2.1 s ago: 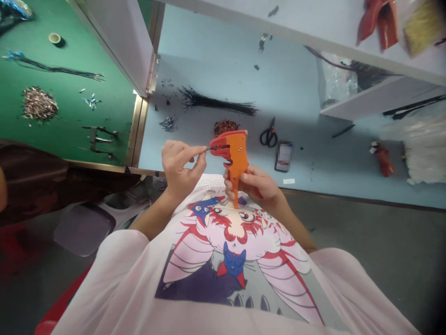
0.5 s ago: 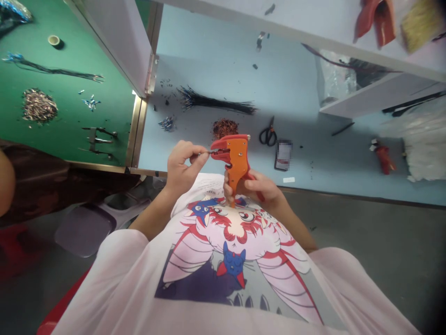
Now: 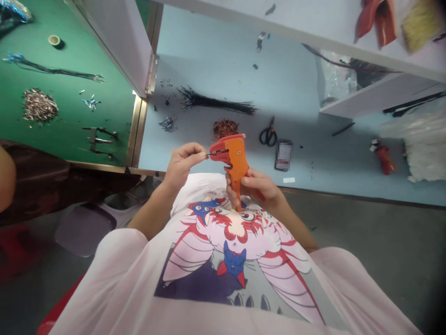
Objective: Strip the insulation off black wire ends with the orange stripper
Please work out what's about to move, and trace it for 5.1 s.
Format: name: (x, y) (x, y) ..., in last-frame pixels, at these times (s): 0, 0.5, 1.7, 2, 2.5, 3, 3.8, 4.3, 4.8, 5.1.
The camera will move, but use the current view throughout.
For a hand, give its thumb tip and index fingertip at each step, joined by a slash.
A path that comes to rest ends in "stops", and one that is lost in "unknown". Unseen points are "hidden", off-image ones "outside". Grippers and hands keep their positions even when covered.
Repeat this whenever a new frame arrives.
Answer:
orange wire stripper: (236, 159) (236, 157) (212, 162) (214, 161) (214, 161) (213, 162) (243, 149) (245, 152) (223, 145) (205, 146)
short black wire: (210, 154) (207, 152) (198, 143) (208, 148) (201, 150) (182, 146) (205, 147) (208, 151) (205, 152) (211, 150)
left hand: (205, 154)/(204, 157) (200, 154)/(199, 157) (193, 149)/(194, 147) (200, 155)/(200, 154) (195, 156)/(197, 158) (183, 151)/(181, 151) (202, 154)/(201, 152) (204, 156)/(204, 154) (206, 158)/(203, 156) (211, 155)/(206, 155)
right hand: (241, 181)/(230, 183) (243, 174)/(234, 176) (218, 161)/(220, 153) (234, 148)/(232, 142) (236, 143)/(230, 141) (220, 172)/(219, 161) (250, 170)/(233, 165) (250, 177)/(227, 167) (216, 166)/(215, 154) (203, 178)/(204, 155)

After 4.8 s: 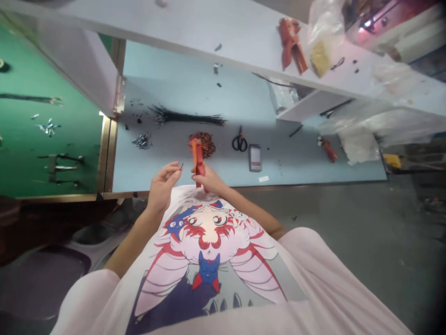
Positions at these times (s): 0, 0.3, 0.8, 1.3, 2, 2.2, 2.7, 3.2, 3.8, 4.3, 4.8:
orange wire stripper: (198, 157) (181, 160) (187, 161) (204, 156) (214, 158) (213, 158) (215, 157) stops
black scissors: (240, 140) (240, 140) (242, 135) (245, 141) (251, 157) (253, 156) (254, 158) (253, 158) (254, 158) (261, 159) (242, 161)
left hand: (182, 172)/(179, 170) (187, 169)/(183, 169) (192, 168)/(184, 170) (212, 161)/(205, 164) (221, 161)/(212, 163) (221, 162)/(211, 164) (221, 165)/(215, 165) (219, 165)/(215, 166) (220, 167)/(218, 167) (224, 169)/(221, 167) (225, 168)/(220, 166)
right hand: (194, 177)/(193, 166) (183, 191)/(181, 169) (237, 141)/(242, 139) unknown

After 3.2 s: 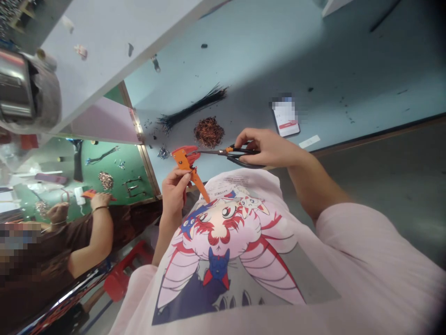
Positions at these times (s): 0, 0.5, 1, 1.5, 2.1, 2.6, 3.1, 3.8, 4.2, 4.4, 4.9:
orange wire stripper: (188, 166) (188, 166) (194, 164) (199, 160) (198, 159) (183, 160) (194, 163) (215, 172) (209, 175) (208, 176) (206, 178)
black scissors: (229, 152) (228, 153) (239, 150) (244, 146) (259, 117) (254, 122) stops
left hand: (191, 174)/(190, 175) (192, 176)/(193, 174) (199, 175)/(197, 173) (203, 172)/(201, 170) (200, 166)/(198, 166) (185, 162)/(186, 164) (182, 176)/(182, 175) (179, 186)/(179, 183) (175, 188)/(178, 184) stops
right hand: (240, 160)/(236, 149) (241, 161)/(237, 151) (251, 156)/(247, 147) (250, 151)/(247, 145) (264, 124)/(267, 116) (201, 177)/(199, 160) (201, 187)/(203, 174) (227, 201)/(211, 183) (222, 190)/(205, 188) (222, 196)/(204, 191) (216, 200)/(206, 195)

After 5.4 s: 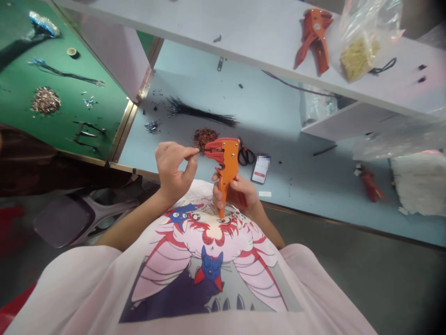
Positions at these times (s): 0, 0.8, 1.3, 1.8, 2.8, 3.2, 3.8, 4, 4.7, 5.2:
orange wire stripper: (229, 163) (226, 161) (229, 161) (234, 161) (232, 161) (232, 161) (233, 160) (233, 160) (231, 158) (226, 152)
short black wire: (203, 151) (199, 149) (203, 150) (208, 157) (220, 167) (219, 167) (220, 166) (220, 166) (218, 164) (207, 155)
left hand: (195, 157)/(200, 154) (193, 154)/(194, 152) (197, 155)/(198, 155) (200, 160)/(201, 160) (216, 170)/(219, 168) (216, 169)/(218, 169) (216, 169)/(217, 169) (215, 167)/(217, 168) (213, 167)/(215, 166) (203, 157)/(205, 156)
right hand: (232, 182)/(216, 179) (226, 182)/(215, 179) (229, 180)/(220, 176) (233, 185)/(222, 179) (234, 181)/(223, 183) (233, 183)/(222, 183) (233, 183)/(223, 184) (234, 182)/(224, 183) (231, 175)/(225, 183) (230, 153)/(219, 159)

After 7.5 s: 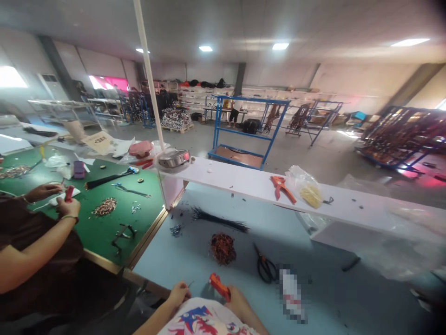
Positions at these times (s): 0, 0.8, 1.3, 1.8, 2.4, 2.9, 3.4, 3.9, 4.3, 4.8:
orange wire stripper: hidden (217, 277) (229, 249) (231, 255) (234, 260) (226, 267) (226, 265) (222, 262) (229, 265) (228, 270)
short black wire: (190, 284) (180, 276) (213, 257) (215, 275) (216, 280) (215, 268) (209, 262) (204, 256) (200, 252) (205, 254)
left hand: (187, 291)/(187, 291) (187, 274)/(186, 277) (211, 258)/(211, 259) (212, 277)/(213, 281) (215, 283)/(213, 287) (212, 273)/(212, 275) (212, 288)/(212, 292) (210, 282)/(211, 286) (200, 258)/(198, 259) (199, 256)/(199, 257)

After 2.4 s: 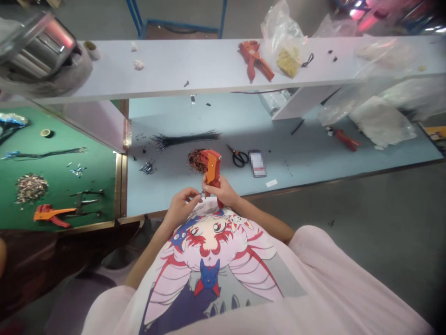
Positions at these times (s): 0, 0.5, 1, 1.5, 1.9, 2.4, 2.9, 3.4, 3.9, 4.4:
orange wire stripper: (213, 171) (207, 179) (206, 178) (202, 177) (209, 177) (209, 182) stops
short black wire: (201, 194) (197, 186) (189, 184) (182, 182) (177, 181) (181, 182) (183, 185) stops
left hand: (200, 196)/(200, 198) (195, 191)/(196, 192) (200, 199)/(201, 201) (196, 195)/(199, 197) (179, 186)/(178, 186) (175, 188)/(177, 187) (180, 190)/(180, 190) stops
right hand: (203, 188)/(205, 183) (202, 194)/(202, 186) (199, 195)/(202, 190) (196, 191)/(200, 187) (208, 193)/(207, 182) (213, 200)/(204, 191) (213, 206)/(205, 195) (211, 204)/(204, 196) (209, 206)/(209, 202) (209, 206)/(206, 201)

